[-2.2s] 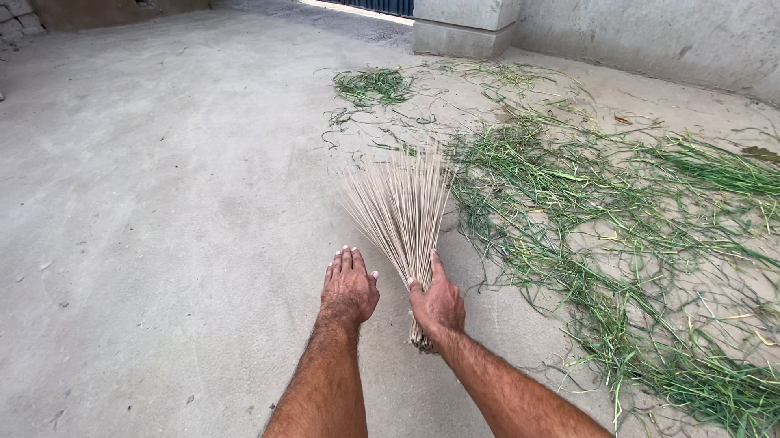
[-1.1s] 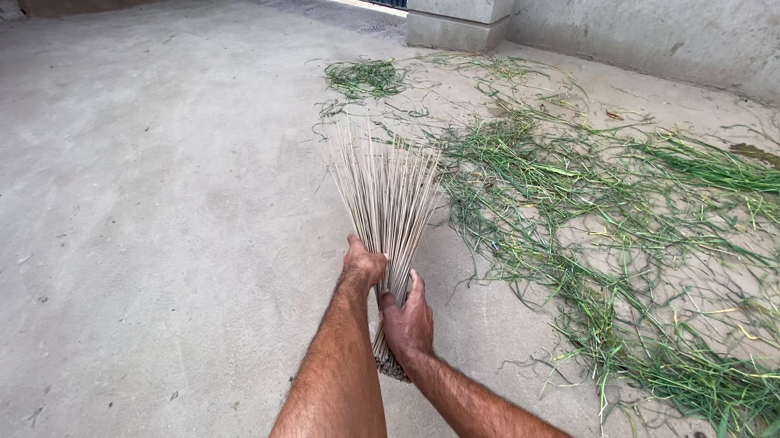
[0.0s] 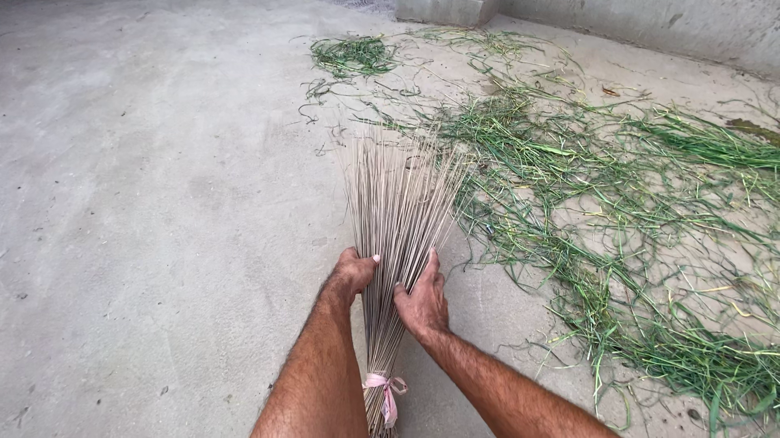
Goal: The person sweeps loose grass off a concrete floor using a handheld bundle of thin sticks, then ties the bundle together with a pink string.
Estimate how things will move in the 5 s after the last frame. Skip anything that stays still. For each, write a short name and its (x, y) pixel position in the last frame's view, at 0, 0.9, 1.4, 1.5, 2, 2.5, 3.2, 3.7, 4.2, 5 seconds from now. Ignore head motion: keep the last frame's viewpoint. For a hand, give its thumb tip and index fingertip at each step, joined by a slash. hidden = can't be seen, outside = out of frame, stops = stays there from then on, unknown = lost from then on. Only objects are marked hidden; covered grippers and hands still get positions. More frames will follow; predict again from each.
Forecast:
stick broom tied with pink string: (390, 268) (413, 282) (414, 284) (414, 285) (418, 285) (424, 298) (421, 313) (420, 315) (419, 319) (413, 317)
left hand: (376, 256)/(355, 255) (395, 280)/(377, 272) (395, 285)/(377, 274) (394, 284)/(376, 273) (394, 286)/(378, 274) (408, 296)/(402, 289) (392, 309)/(385, 300) (388, 309)/(385, 297) (388, 312)/(383, 301) (382, 309)/(373, 292)
right hand: (399, 287)/(441, 249) (455, 256)/(464, 243) (455, 259)/(459, 253) (457, 259)/(462, 255) (486, 212)/(510, 186) (445, 216)/(469, 192) (449, 233)/(484, 188) (462, 230)/(478, 217) (458, 242)/(465, 235) (557, 195)/(556, 199)

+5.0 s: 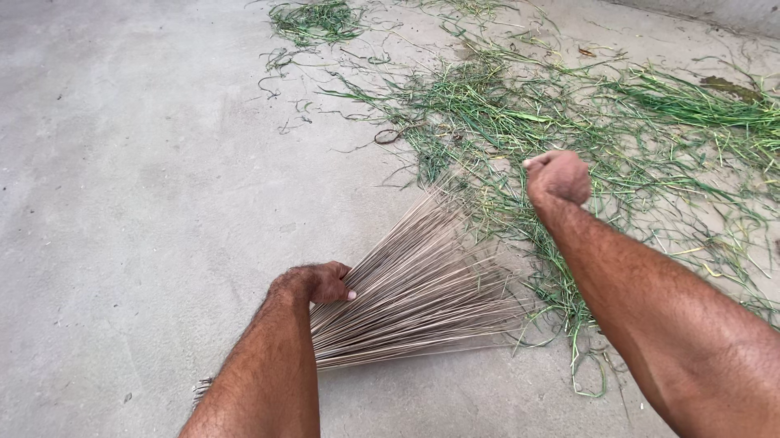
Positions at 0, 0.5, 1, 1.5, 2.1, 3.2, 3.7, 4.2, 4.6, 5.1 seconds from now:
right hand: (536, 163)/(534, 168) (467, 205)/(490, 216) (553, 170)/(560, 176) (450, 220)/(457, 205) (460, 209)/(461, 211) (471, 179)/(475, 179) (563, 179)/(562, 182) (525, 206)/(531, 206) (490, 214)/(487, 218) (558, 185)/(558, 184)

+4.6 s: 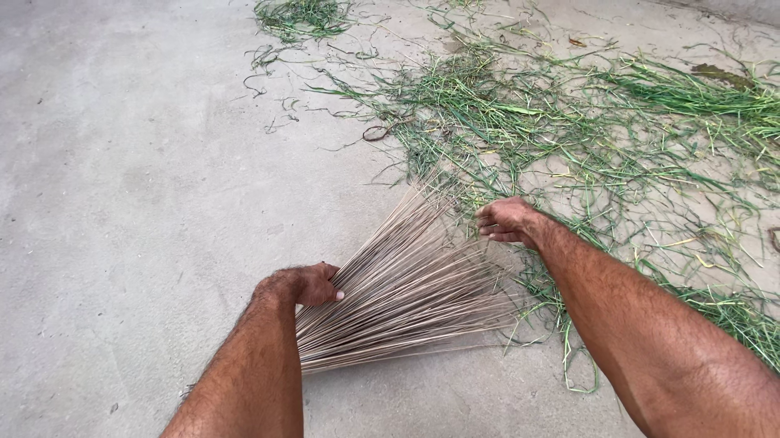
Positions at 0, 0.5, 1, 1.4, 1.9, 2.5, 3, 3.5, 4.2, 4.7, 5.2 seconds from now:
stick broom tied with pink string: (379, 302) (378, 303) (375, 295) (374, 300) (379, 297) (375, 289) (377, 286) (369, 282) (357, 271) (373, 279) (367, 263)
left hand: (343, 292)/(334, 274) (343, 292)/(333, 276) (334, 283)/(327, 266) (333, 288)/(326, 272) (342, 290)/(334, 273) (332, 278)/(328, 265) (349, 267)/(339, 259) (340, 243)/(341, 249) (323, 232)/(335, 243) (347, 244)/(363, 278) (371, 270)/(373, 278)
right hand: (482, 213)/(478, 216) (550, 181)/(550, 181) (511, 213)/(529, 218) (500, 207)/(504, 212) (463, 173)/(449, 164) (492, 195)/(499, 187) (439, 214)/(449, 216) (476, 206)/(517, 205) (435, 201)/(444, 221) (407, 212)/(412, 222) (401, 177)/(413, 195)

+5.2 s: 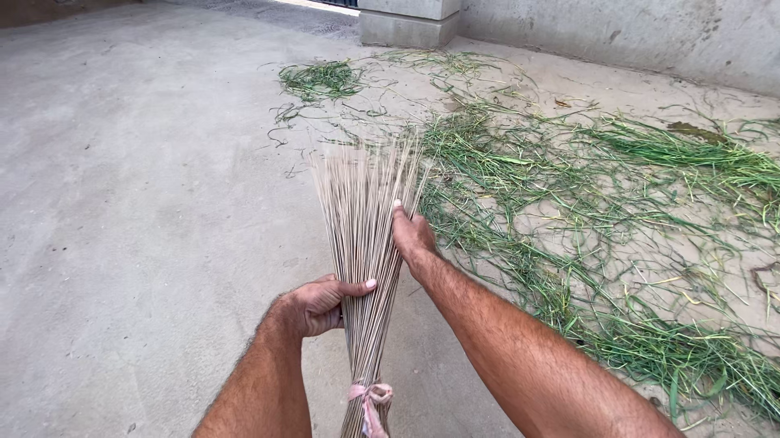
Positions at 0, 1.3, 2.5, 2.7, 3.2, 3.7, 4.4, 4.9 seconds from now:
stick broom tied with pink string: (368, 280) (331, 272) (303, 288) (295, 289) (349, 249) (278, 261) (214, 261) (213, 283)
loose green grass: (544, 202) (544, 202) (544, 202) (544, 202) (503, 213) (479, 213) stops
small dark loop of cord: (380, 178) (380, 178) (380, 178) (380, 178) (350, 170) (313, 159) (244, 154) (208, 190)
left hand: (372, 282)/(373, 292) (306, 271)/(288, 277) (277, 289)/(258, 265) (259, 295)/(243, 273) (251, 301)/(233, 273) (246, 287)/(221, 260) (193, 295)/(158, 268) (156, 313)/(131, 289)
right hand: (399, 206)/(410, 224) (349, 295)/(369, 298) (310, 322)/(329, 312) (314, 328)/(333, 315) (343, 283)/(367, 282) (274, 299)/(304, 297) (216, 304)/(253, 259) (228, 324)/(258, 287)

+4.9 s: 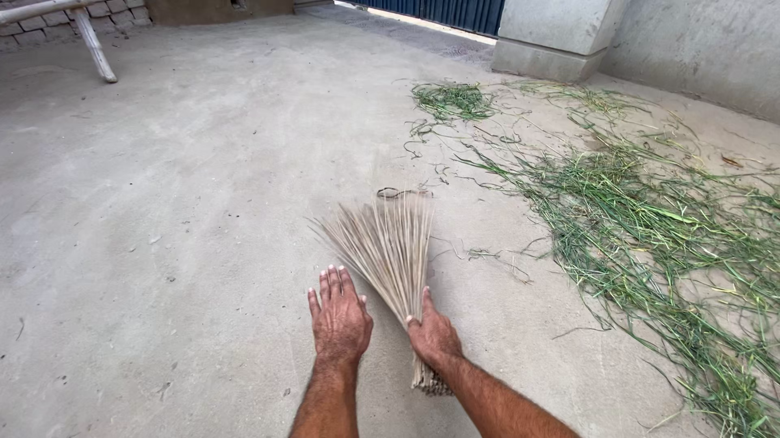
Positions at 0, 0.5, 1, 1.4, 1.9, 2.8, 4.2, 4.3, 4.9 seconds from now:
stick broom tied with pink string: (397, 280) (478, 266) (464, 287) (562, 279) (451, 253) (511, 228) (502, 216) (523, 213) (463, 204)
loose green grass: (670, 270) (670, 270) (670, 270) (698, 260) (692, 261) (697, 235) (683, 239) (677, 241) (634, 237)
small dark loop of cord: (390, 192) (411, 190) (433, 187) stops
left hand: (361, 297)/(341, 270) (377, 296)/(356, 271) (409, 288)/(390, 263) (436, 286)/(417, 260) (389, 282)/(366, 259) (418, 264)/(396, 244) (462, 244)/(442, 220) (464, 242)/(445, 218) (442, 223)/(425, 200)
right hand: (410, 322)/(432, 293) (476, 298)/(505, 278) (490, 339)/(505, 308) (560, 321)/(594, 304) (452, 280)/(473, 263) (503, 256)/(527, 247) (512, 251)/(527, 223) (527, 245)/(546, 220) (468, 236)/(487, 212)

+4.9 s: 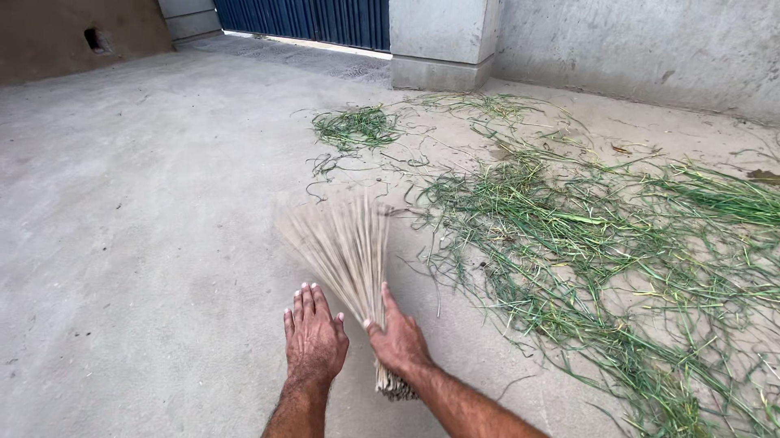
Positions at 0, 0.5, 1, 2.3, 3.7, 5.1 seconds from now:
stick broom tied with pink string: (360, 282) (340, 298) (341, 280) (347, 272) (336, 282) (229, 292)
left hand: (337, 314)/(311, 286) (304, 313)/(278, 288) (310, 313)/(289, 279) (301, 294)/(277, 275) (241, 319)/(211, 306) (197, 324)/(164, 312)
right hand: (371, 326)/(392, 285) (358, 339)/(382, 308) (344, 320)/(374, 292) (340, 312)/(358, 324) (338, 311)/(357, 315) (244, 339)/(271, 292)

